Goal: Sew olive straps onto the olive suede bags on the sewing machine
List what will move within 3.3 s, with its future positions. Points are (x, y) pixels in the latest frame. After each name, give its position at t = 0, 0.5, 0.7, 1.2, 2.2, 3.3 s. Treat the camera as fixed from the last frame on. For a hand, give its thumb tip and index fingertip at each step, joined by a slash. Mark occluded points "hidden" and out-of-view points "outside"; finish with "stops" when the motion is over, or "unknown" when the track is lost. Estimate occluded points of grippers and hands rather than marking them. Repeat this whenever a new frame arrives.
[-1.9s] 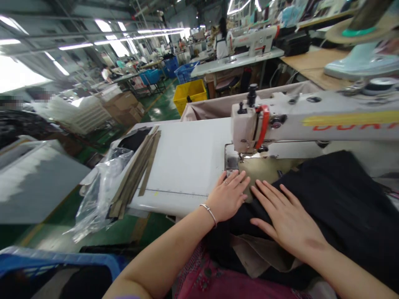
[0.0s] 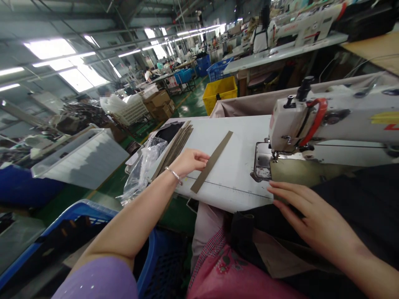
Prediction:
olive strap: (212, 161) (281, 235) (261, 225) (281, 205) (282, 196) (285, 206)
olive and black bag: (324, 208) (386, 219) (386, 207) (366, 201) (354, 193) (363, 197)
left hand: (207, 168)/(211, 161) (252, 191)/(267, 175) (255, 174)/(265, 167) (272, 188)/(282, 180) (272, 181)/(281, 173) (272, 178)/(282, 171)
right hand: (279, 206)/(268, 189) (273, 214)/(257, 202) (284, 191)/(272, 182) (285, 187)/(284, 166) (283, 184)/(284, 162) (282, 181)/(284, 160)

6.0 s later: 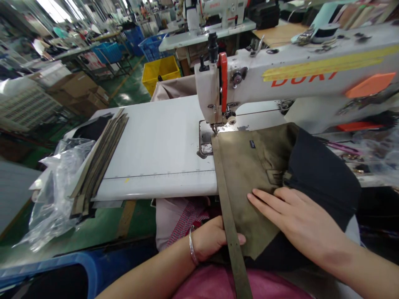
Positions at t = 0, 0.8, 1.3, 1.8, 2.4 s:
olive strap: (227, 214) (211, 165) (207, 160) (225, 196) (225, 186)
olive and black bag: (287, 174) (276, 178) (273, 174) (273, 168) (267, 156)
left hand: (252, 246)/(255, 227) (218, 172)/(217, 181) (219, 176)/(217, 187) (219, 192)/(227, 180) (217, 168)/(224, 160)
right hand: (273, 212)/(247, 198) (258, 222)/(234, 209) (260, 221)/(234, 208) (270, 222)/(235, 209) (260, 193)/(230, 183)

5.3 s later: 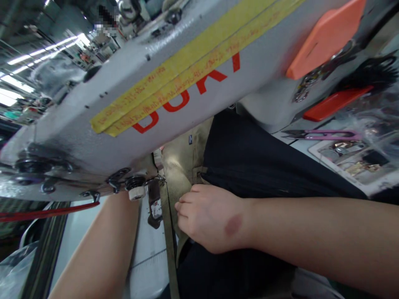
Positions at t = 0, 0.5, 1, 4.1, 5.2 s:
olive strap: (167, 212) (166, 212) (168, 220) (155, 242) (152, 223)
olive and black bag: (221, 166) (218, 166) (222, 170) (173, 233) (185, 233)
right hand: (188, 228)/(188, 226) (189, 230)/(189, 226) (192, 226)/(182, 218) (185, 258)/(188, 254) (195, 253)/(183, 245)

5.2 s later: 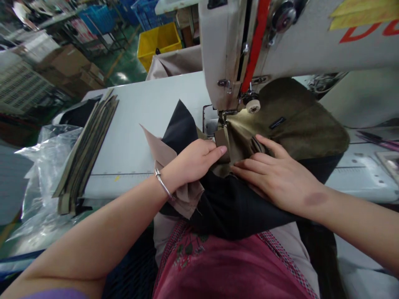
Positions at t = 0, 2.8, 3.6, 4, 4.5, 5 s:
olive strap: (223, 143) (221, 127) (221, 138) (218, 135) (220, 136) (224, 158)
left hand: (228, 147)/(215, 164) (229, 183)/(235, 178) (225, 154)/(226, 155) (231, 145)/(218, 161) (235, 146)/(219, 162) (220, 175)/(229, 169)

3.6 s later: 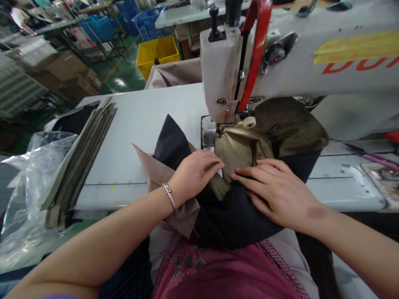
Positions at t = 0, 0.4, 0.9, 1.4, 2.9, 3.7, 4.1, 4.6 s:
olive strap: (219, 149) (216, 147) (219, 148) (223, 168) (221, 155) (221, 153) stops
left hand: (224, 166)/(224, 166) (230, 157)/(216, 171) (233, 158)/(217, 173) (219, 186)/(228, 180) (224, 178)/(225, 149) (177, 182)/(189, 180) (220, 212)/(218, 190) (184, 176)/(202, 175)
right hand: (251, 192)/(234, 179) (242, 196)/(229, 180) (244, 198)/(229, 181) (243, 193)/(229, 176) (240, 171)/(238, 165) (234, 158)/(233, 160) (231, 155)/(228, 155) (237, 155)/(230, 162)

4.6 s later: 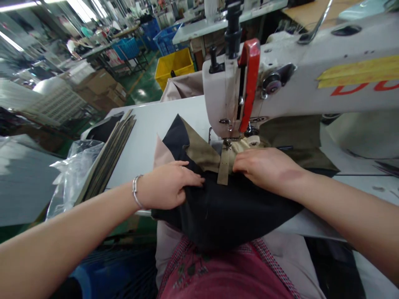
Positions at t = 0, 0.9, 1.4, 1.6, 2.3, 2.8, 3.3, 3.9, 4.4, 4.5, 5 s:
olive strap: (224, 164) (230, 146) (228, 146) (228, 147) (228, 147) (225, 157) (229, 164) (225, 148) (228, 152) (227, 156) (227, 155)
left hand: (189, 188)/(207, 188) (225, 162)/(232, 157) (223, 157)/(230, 155) (223, 160)/(230, 156) (241, 191)/(234, 174) (223, 181)/(219, 170) (224, 175)/(229, 162) (228, 150)/(218, 164) (231, 159)/(224, 168) (228, 170)/(230, 169) (227, 167)/(231, 166)
right hand: (244, 169)/(237, 175) (243, 157)/(234, 152) (243, 157)/(233, 151) (243, 157)/(233, 151) (231, 159)/(229, 158) (234, 169)/(235, 172) (242, 174)/(233, 174) (243, 178)/(228, 172) (243, 177)/(229, 172) (243, 178)/(232, 175) (242, 175)/(229, 170)

